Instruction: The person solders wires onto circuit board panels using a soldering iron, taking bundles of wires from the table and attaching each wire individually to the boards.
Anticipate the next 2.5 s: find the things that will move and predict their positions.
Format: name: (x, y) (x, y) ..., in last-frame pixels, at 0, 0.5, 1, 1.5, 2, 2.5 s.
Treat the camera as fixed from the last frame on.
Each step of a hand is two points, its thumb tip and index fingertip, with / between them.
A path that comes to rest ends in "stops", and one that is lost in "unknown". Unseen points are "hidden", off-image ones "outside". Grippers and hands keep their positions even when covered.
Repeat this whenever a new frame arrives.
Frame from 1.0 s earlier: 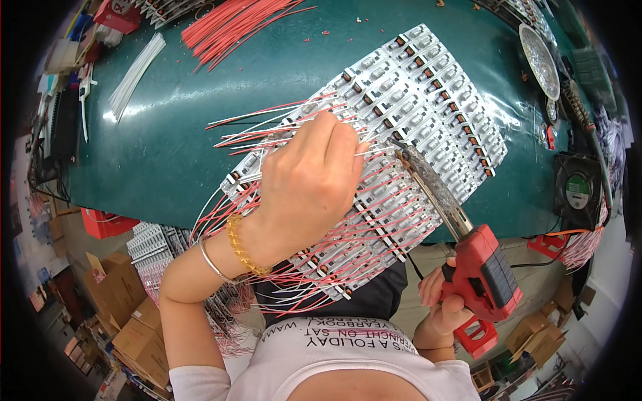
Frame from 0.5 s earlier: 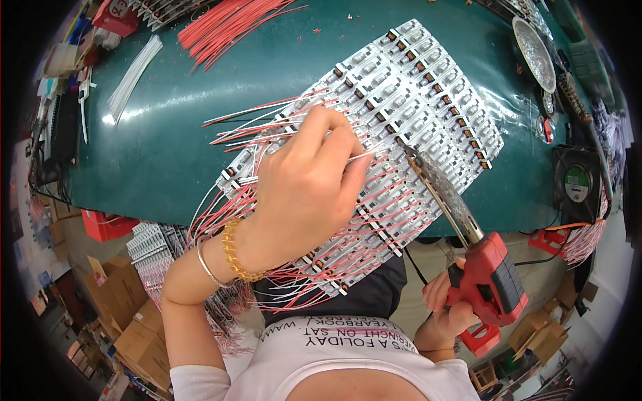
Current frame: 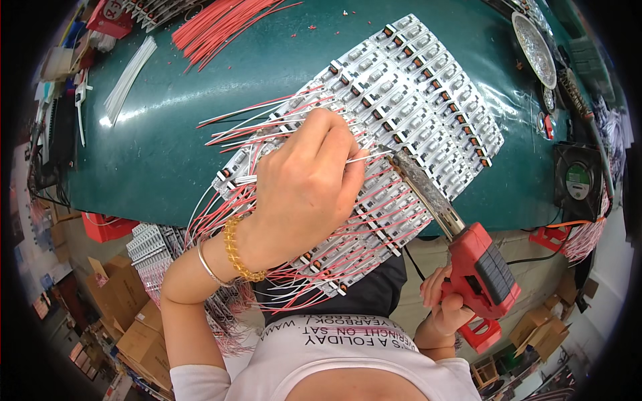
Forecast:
red soldering gun: (467, 248) (477, 254) (473, 257) (476, 260) (487, 264) (475, 268)
small bunch of white wires: (357, 158) (356, 156) (368, 167) (368, 167) (375, 159) (376, 194)
left hand: (352, 157)/(346, 150) (354, 158)/(345, 152) (364, 168)/(358, 164) (365, 166)/(359, 162) (364, 157)/(358, 155) (380, 178)/(366, 184)
right hand: (459, 308)/(452, 254) (467, 319)/(457, 255) (465, 315)/(456, 264) (466, 319)/(461, 261) (474, 324)/(465, 260) (465, 326)/(461, 263)

